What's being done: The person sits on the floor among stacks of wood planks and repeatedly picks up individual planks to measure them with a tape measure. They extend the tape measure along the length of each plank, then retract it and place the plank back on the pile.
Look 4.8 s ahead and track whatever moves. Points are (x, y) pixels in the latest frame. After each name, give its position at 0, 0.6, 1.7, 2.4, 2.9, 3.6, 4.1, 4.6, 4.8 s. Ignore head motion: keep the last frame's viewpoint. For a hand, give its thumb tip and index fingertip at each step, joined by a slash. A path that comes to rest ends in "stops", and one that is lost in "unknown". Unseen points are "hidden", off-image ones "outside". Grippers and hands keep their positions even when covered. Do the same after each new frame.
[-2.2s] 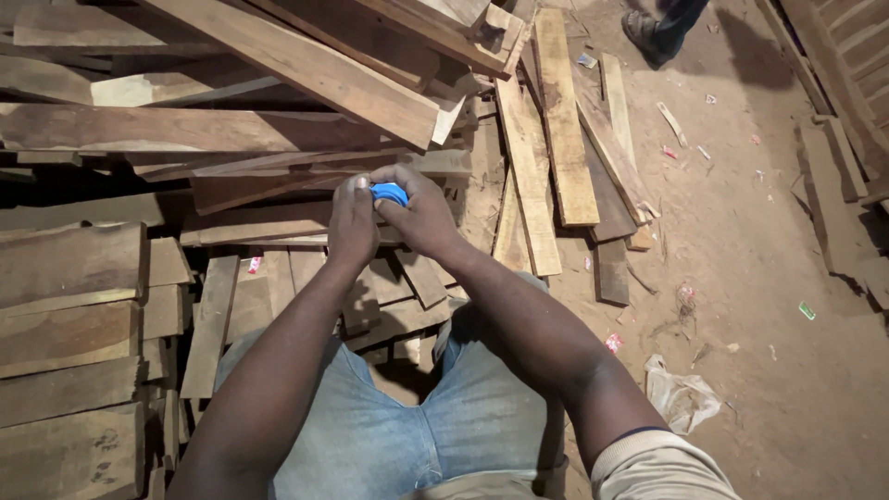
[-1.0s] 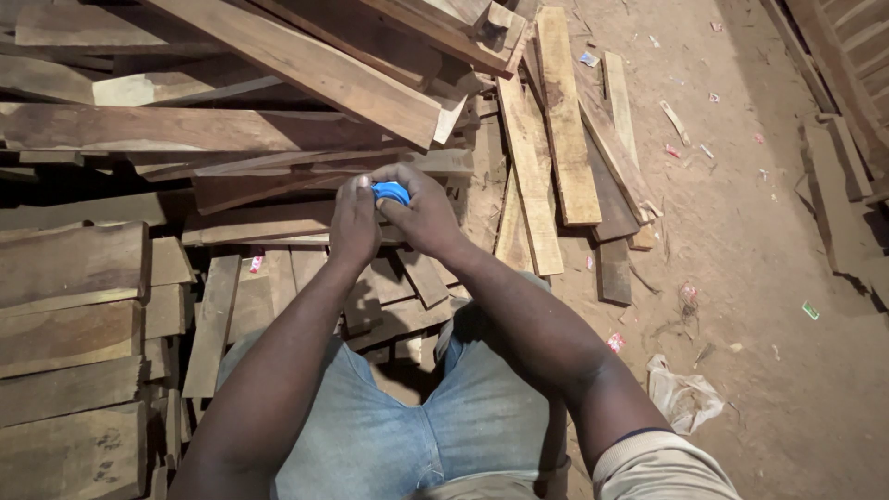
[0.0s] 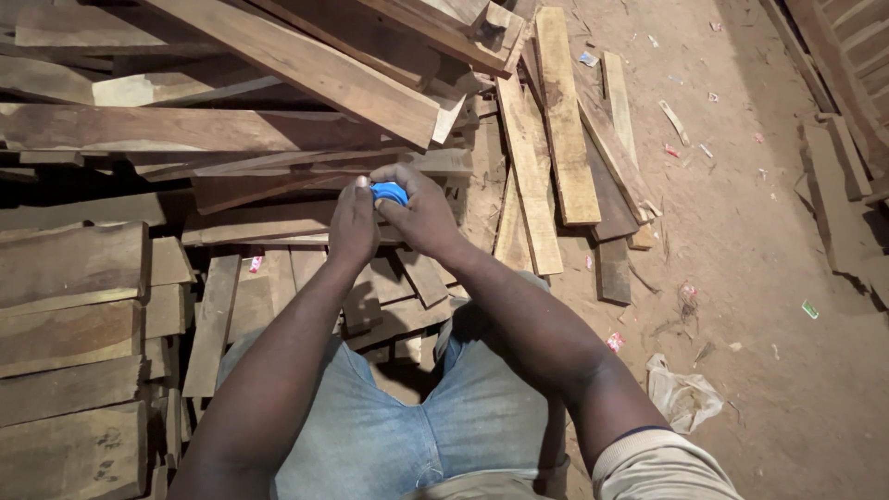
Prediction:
blue tape measure: (389, 192) (390, 192) (346, 186) (329, 212) (298, 247) (292, 252) (276, 266) (302, 282) (308, 278)
left hand: (360, 182)/(366, 177) (361, 181)/(371, 181) (339, 163)/(349, 161) (107, 273)/(71, 274) outside outside (102, 478)/(112, 481) (108, 382)/(111, 376) (169, 324)/(181, 320)
right hand: (378, 202)/(375, 180) (379, 201)/(377, 179) (311, 225)/(297, 210) (334, 218)/(312, 198) (297, 252)/(282, 239) (288, 258)/(273, 245) (273, 276)/(254, 263) (308, 292)/(285, 275) (313, 289)/(291, 273)

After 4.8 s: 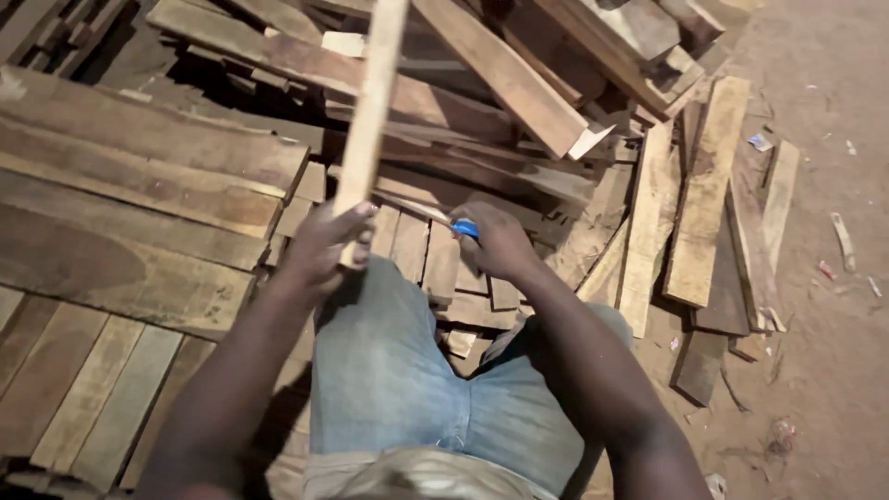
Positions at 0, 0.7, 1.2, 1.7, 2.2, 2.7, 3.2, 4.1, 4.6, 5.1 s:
blue tape measure: (465, 229) (453, 235) (445, 239) (428, 240) (426, 235) (416, 238) (422, 239) (421, 239) (424, 245) (424, 236)
wide tan plank with dark patch: (118, 275) (118, 275) (118, 275) (118, 275) (166, 299) (149, 310) (198, 296) (118, 247) stops
narrow reddish-brown plank: hidden hidden hidden hidden hidden hidden hidden hidden (9, 358) (155, 286)
left hand: (363, 209)/(366, 213) (471, 221)/(468, 185) (662, 151)/(692, 74) (268, 228)/(245, 225) (216, 301)/(205, 325) (203, 320)/(210, 329) (329, 291)/(340, 284) (78, 334)/(35, 354) (66, 366)/(14, 389) (227, 283)/(236, 277)
right hand: (464, 240)/(455, 219) (458, 249)/(450, 224) (452, 245)/(445, 235) (428, 250)/(417, 235) (424, 242)/(418, 232) (419, 246)/(405, 235) (417, 248)/(410, 235) (422, 246)/(409, 231) (421, 255)/(414, 238) (421, 248)/(413, 231)

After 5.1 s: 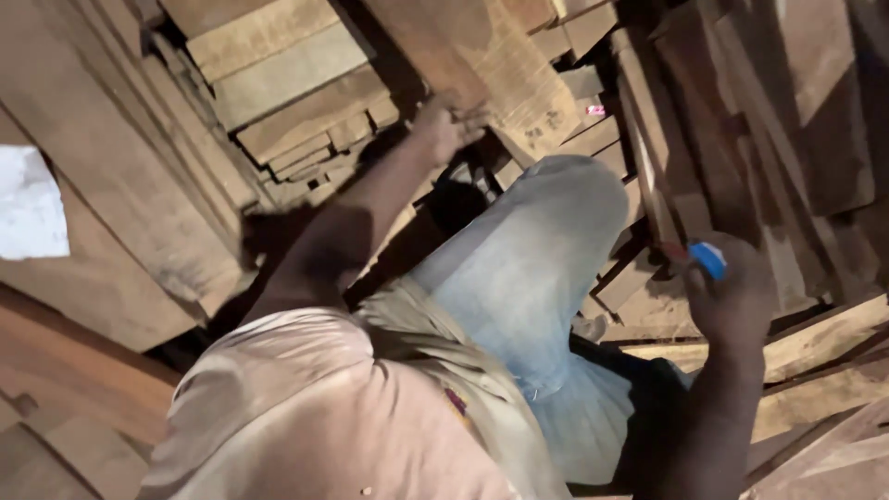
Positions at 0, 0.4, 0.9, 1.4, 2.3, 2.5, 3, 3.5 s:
blue tape measure: (707, 260) (698, 255) (669, 249) (669, 260) (674, 263) (679, 251) (723, 291) (737, 296)
narrow reddish-brown plank: (421, 42) (464, 57) (410, 30) (455, 37) (515, 72) stops
left hand: (455, 94)/(463, 96) (511, 89)/(521, 98) (538, 140)/(540, 153) (552, 160)/(542, 175) (670, 244)/(658, 229) (630, 194)/(623, 187) (542, 60)/(542, 69) (613, 122)/(610, 133)
right hand: (687, 265)/(703, 245) (681, 259)/(697, 243) (657, 257)/(669, 236) (657, 271)/(670, 245) (658, 263)/(706, 233) (680, 260)/(706, 236) (743, 311)/(747, 291) (748, 318)/(760, 301)

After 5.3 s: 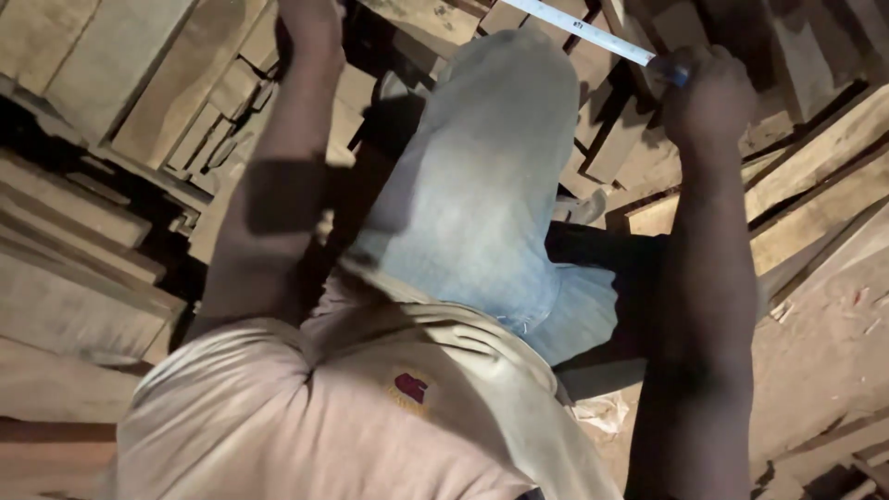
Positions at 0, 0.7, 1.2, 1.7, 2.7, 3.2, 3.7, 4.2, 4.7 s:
blue tape measure: (672, 72) (644, 59) (686, 137) (684, 150) (681, 189) (583, 363) (680, 404) (773, 403) (684, 250)
wide tan plank with dark patch: (424, 19) (424, 19) (424, 19) (424, 19) (424, 19) (424, 19) (424, 19) outside outside
narrow reddish-brown plank: outside outside outside (471, 36) (318, 59) (751, 208) outside outside hidden
left hand: outside (393, 7)/(396, 14) (419, 20)/(406, 1) outside outside (758, 203)/(810, 107) outside outside (401, 20)/(399, 22)
right hand: (680, 72)/(669, 71) (636, 78)/(652, 56) (684, 135)/(685, 124) (704, 178)/(701, 173) (658, 197)/(661, 171) (597, 360)/(570, 298) (683, 401)/(677, 363) (843, 417)/(816, 371) (733, 219)/(714, 195)

